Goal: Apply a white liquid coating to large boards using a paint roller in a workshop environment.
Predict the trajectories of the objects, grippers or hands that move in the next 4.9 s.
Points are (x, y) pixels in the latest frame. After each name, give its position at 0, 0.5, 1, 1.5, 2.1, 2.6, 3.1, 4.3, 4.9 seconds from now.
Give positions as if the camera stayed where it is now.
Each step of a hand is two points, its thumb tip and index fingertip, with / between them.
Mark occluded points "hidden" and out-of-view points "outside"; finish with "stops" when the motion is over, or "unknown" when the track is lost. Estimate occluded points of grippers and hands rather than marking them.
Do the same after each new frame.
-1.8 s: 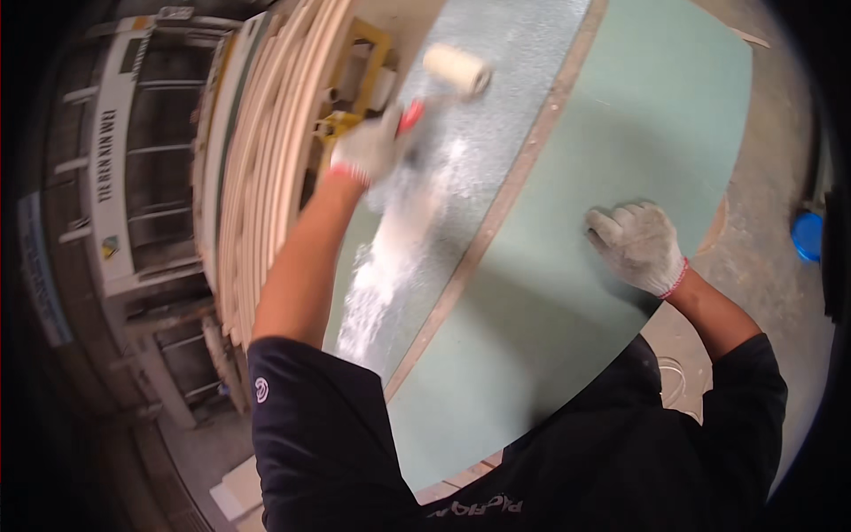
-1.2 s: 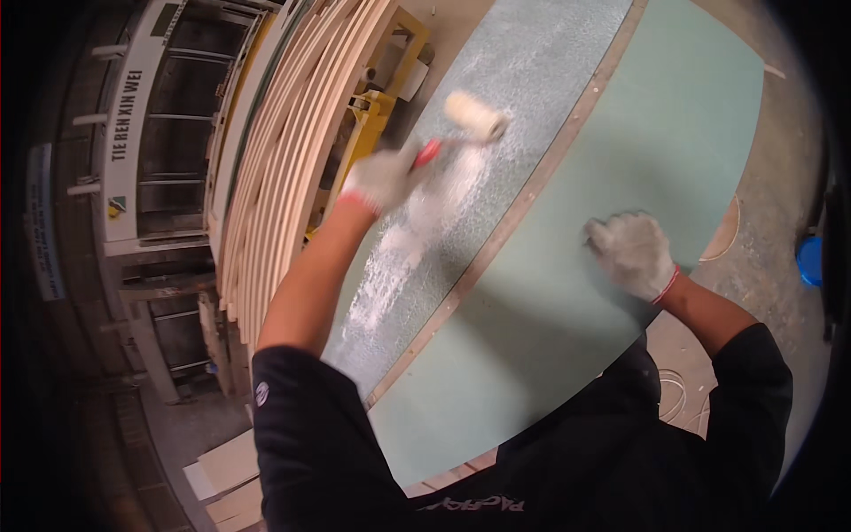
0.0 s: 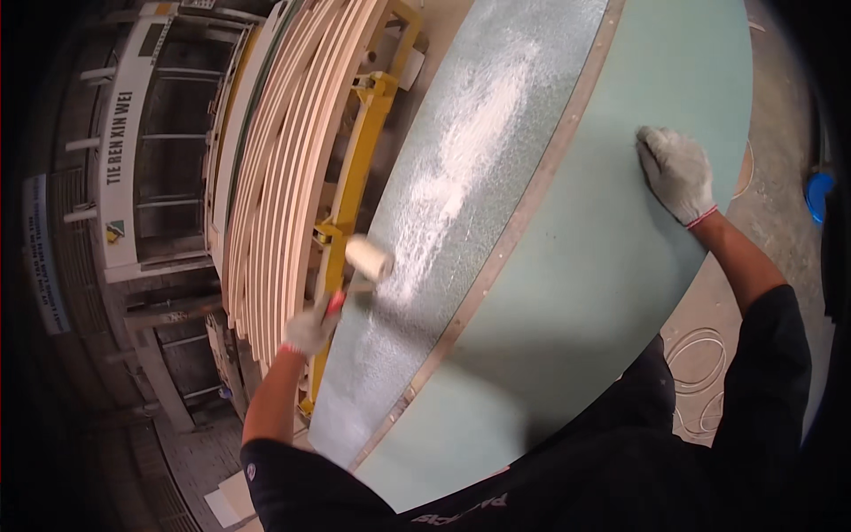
paint roller with red handle: (368, 259) (428, 53) (351, 347) (356, 303) (346, 303) (398, 207) (392, 271) (562, 32) (488, 204)
left hand: (337, 317)/(328, 290) (419, 92)/(400, 93) (328, 389)/(319, 367) (335, 355)/(324, 339) (330, 354)/(319, 338) (379, 274)/(360, 248) (356, 332)/(346, 302) (531, 74)/(507, 63) (448, 275)/(433, 239)
right hand: (646, 147)/(647, 136) (640, 151)/(637, 135) (646, 144)/(646, 131) (658, 141)/(658, 127) (658, 136)/(658, 122) (649, 134)/(650, 122) (647, 150)/(649, 138) (650, 160)/(646, 150) (635, 168)/(637, 161)

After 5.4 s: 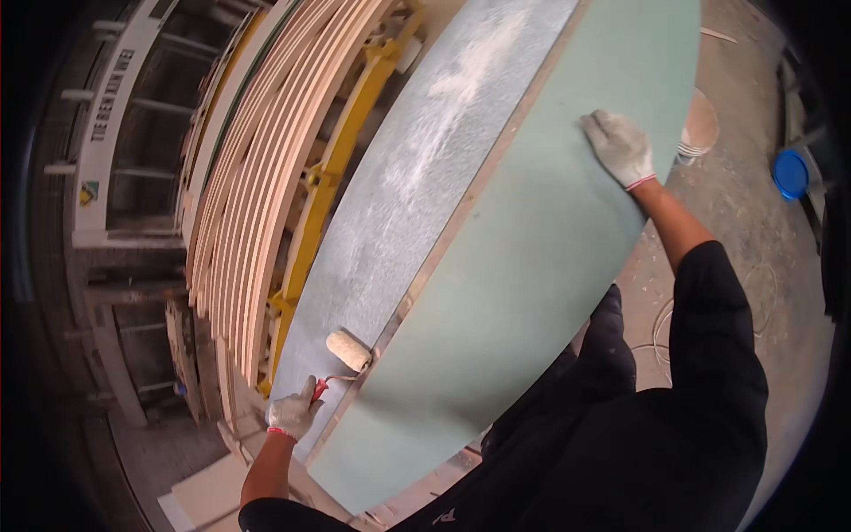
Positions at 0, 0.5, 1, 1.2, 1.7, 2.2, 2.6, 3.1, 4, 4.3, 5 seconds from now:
paint roller with red handle: (348, 352) (482, 100) outside outside (451, 103) (314, 392) (420, 191) (328, 368) (395, 167) (320, 314) (385, 174)
left hand: (321, 403)/(311, 377) (444, 152)/(430, 128) outside outside (418, 158)/(402, 138) (300, 437)/(288, 420) (387, 241)/(374, 232) (311, 414)/(301, 395) (370, 211)/(357, 195) (299, 361)/(291, 344) (355, 231)/(341, 208)
right hand: (588, 121)/(597, 125) (581, 133)/(590, 145) (638, 76)/(640, 78) (638, 79)/(640, 75) (616, 106)/(612, 100) (567, 190)/(574, 183) (569, 192)/(576, 183) (585, 173)/(595, 157) (565, 199)/(573, 187) (573, 195)/(582, 184) (544, 241)/(549, 245)

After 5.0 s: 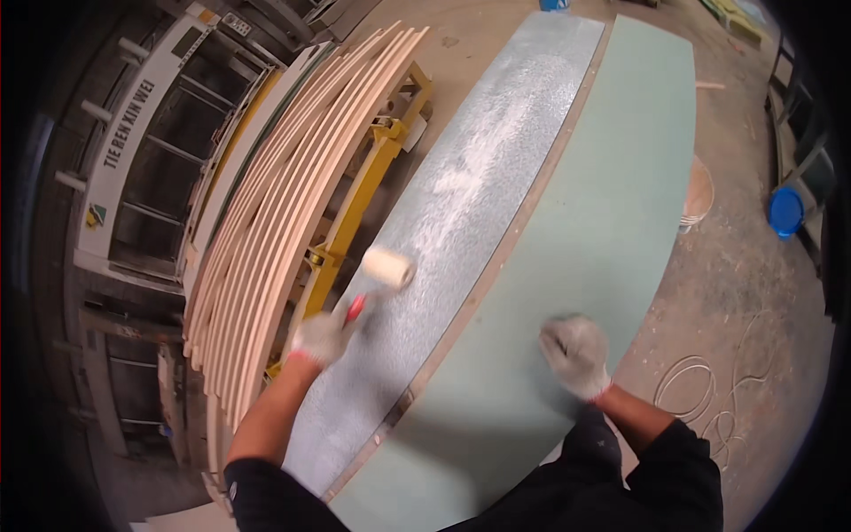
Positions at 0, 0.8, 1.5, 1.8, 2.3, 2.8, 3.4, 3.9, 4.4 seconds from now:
paint roller with red handle: (388, 269) (346, 287) (304, 386) (331, 333) (287, 498) (374, 336) (522, 45) (347, 362) (531, 81)
left hand: (358, 324)/(344, 300) (317, 339)/(308, 317) (282, 419)/(276, 405) (315, 365)/(307, 354) (272, 524)/(264, 513) (342, 393)/(328, 370) (509, 77)/(493, 78) (313, 397)/(297, 386) (514, 106)/(493, 106)
right hand: (545, 339)/(550, 341) (554, 336)/(552, 333) (471, 386)/(477, 382) (477, 381)/(481, 373) (481, 378)/(482, 375) (531, 331)/(534, 334) (645, 168)/(644, 163) (640, 165)/(641, 163) (648, 127)/(650, 128)

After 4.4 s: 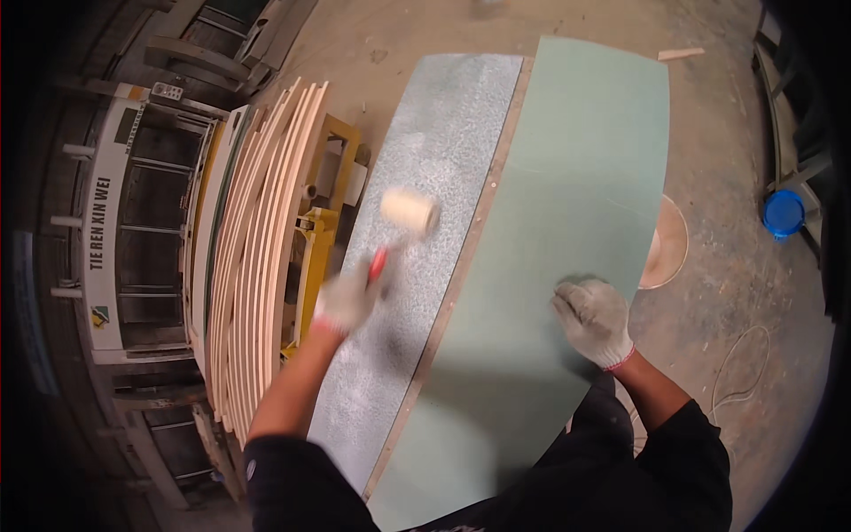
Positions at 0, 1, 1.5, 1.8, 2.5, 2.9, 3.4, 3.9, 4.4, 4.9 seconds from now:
paint roller with red handle: (410, 213) (472, 261) (349, 483) (327, 508) (305, 525) outside (298, 506) outside (303, 530) (297, 509)
left hand: (385, 276)/(368, 268) (481, 381)/(443, 362) (405, 519)/(398, 510) outside outside outside (299, 520)/(292, 515) outside outside (301, 530)/(292, 521)
right hand: (558, 299)/(564, 295) (569, 278)/(568, 272) (473, 390)/(468, 378) (430, 444)/(433, 439) (379, 513)/(373, 512) (365, 530)/(358, 529) (364, 529)/(357, 529) (370, 527)/(363, 525) (368, 525)/(360, 524) (362, 529)/(355, 530)

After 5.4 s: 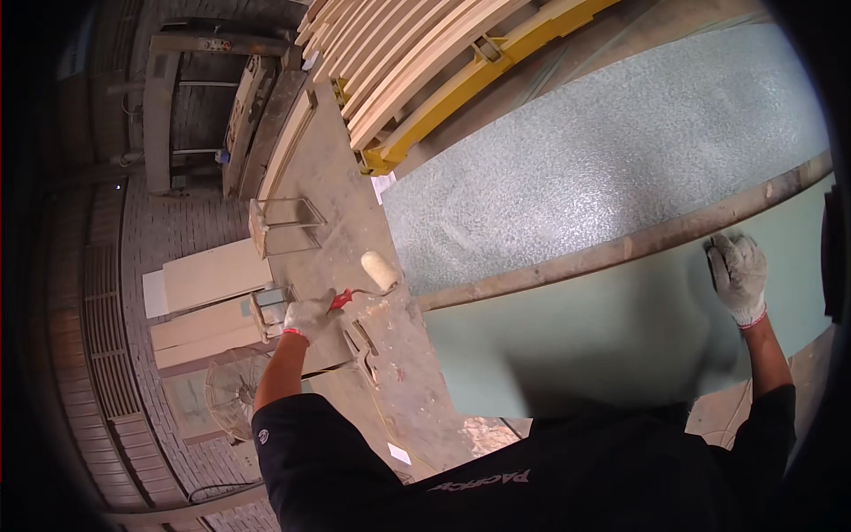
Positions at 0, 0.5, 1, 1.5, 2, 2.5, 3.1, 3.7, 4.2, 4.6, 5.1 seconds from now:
paint roller with red handle: (379, 273) (444, 230) (600, 191) (399, 275) (593, 200) (429, 268) (403, 272) (401, 304) (432, 344) (471, 416) (533, 358)
left hand: (342, 309)/(335, 290) (396, 283)/(385, 258) (521, 240)/(520, 204) (353, 316)/(348, 289) (509, 247)/(507, 216) (370, 311)/(371, 288) (400, 330)/(390, 318) (401, 358)/(392, 351) (447, 395)/(436, 397) (483, 462)/(473, 459) (524, 443)/(503, 429)
right hand: (719, 249)/(720, 236) (720, 242)/(721, 230) (716, 240)/(719, 229) (721, 239)/(723, 228) (718, 235)/(719, 225) (725, 236)/(726, 225) (725, 237)/(727, 227) (727, 231)/(728, 220) (715, 219)/(716, 204) (715, 213)/(713, 198) (770, 319)/(766, 308)

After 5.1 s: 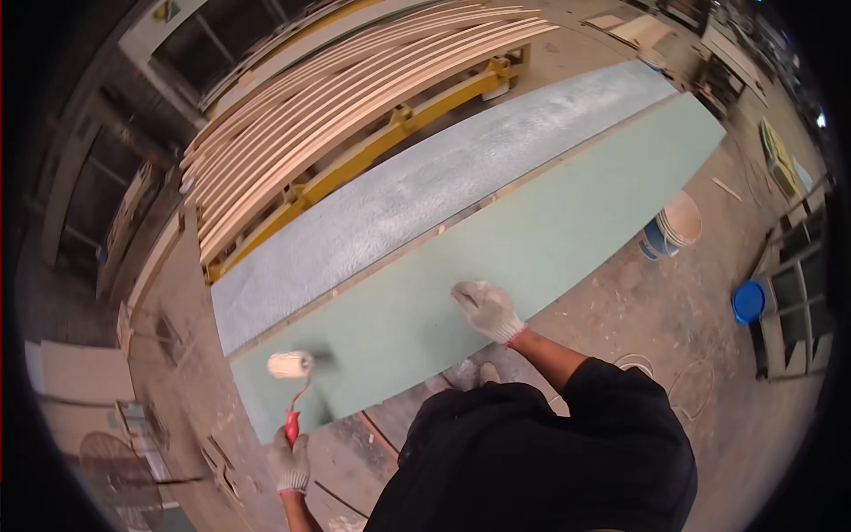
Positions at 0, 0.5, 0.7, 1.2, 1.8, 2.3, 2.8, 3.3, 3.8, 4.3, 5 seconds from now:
paint roller with red handle: (290, 366) (383, 206) (370, 199) (598, 84) (495, 146) (624, 86) (576, 112) (628, 73) (571, 62) (338, 461) (237, 365)
left hand: (301, 438)/(285, 430) (349, 251)/(335, 247) (334, 234)/(323, 225) (580, 86)/(569, 80) (464, 146)/(454, 136) (605, 84)/(599, 76) (569, 105)/(559, 96) (615, 77)/(607, 71) (569, 106)/(549, 88) (425, 482)/(415, 485) (254, 412)/(247, 417)
right hand: (456, 296)/(457, 294) (639, 312)/(640, 310) (661, 320)/(661, 320) (702, 254)/(702, 253) (686, 203)/(689, 197) (716, 237)/(716, 236) (709, 201)/(708, 201) (719, 231)/(717, 233) (693, 190)/(691, 186) (504, 270)/(499, 265) (377, 333)/(372, 327)

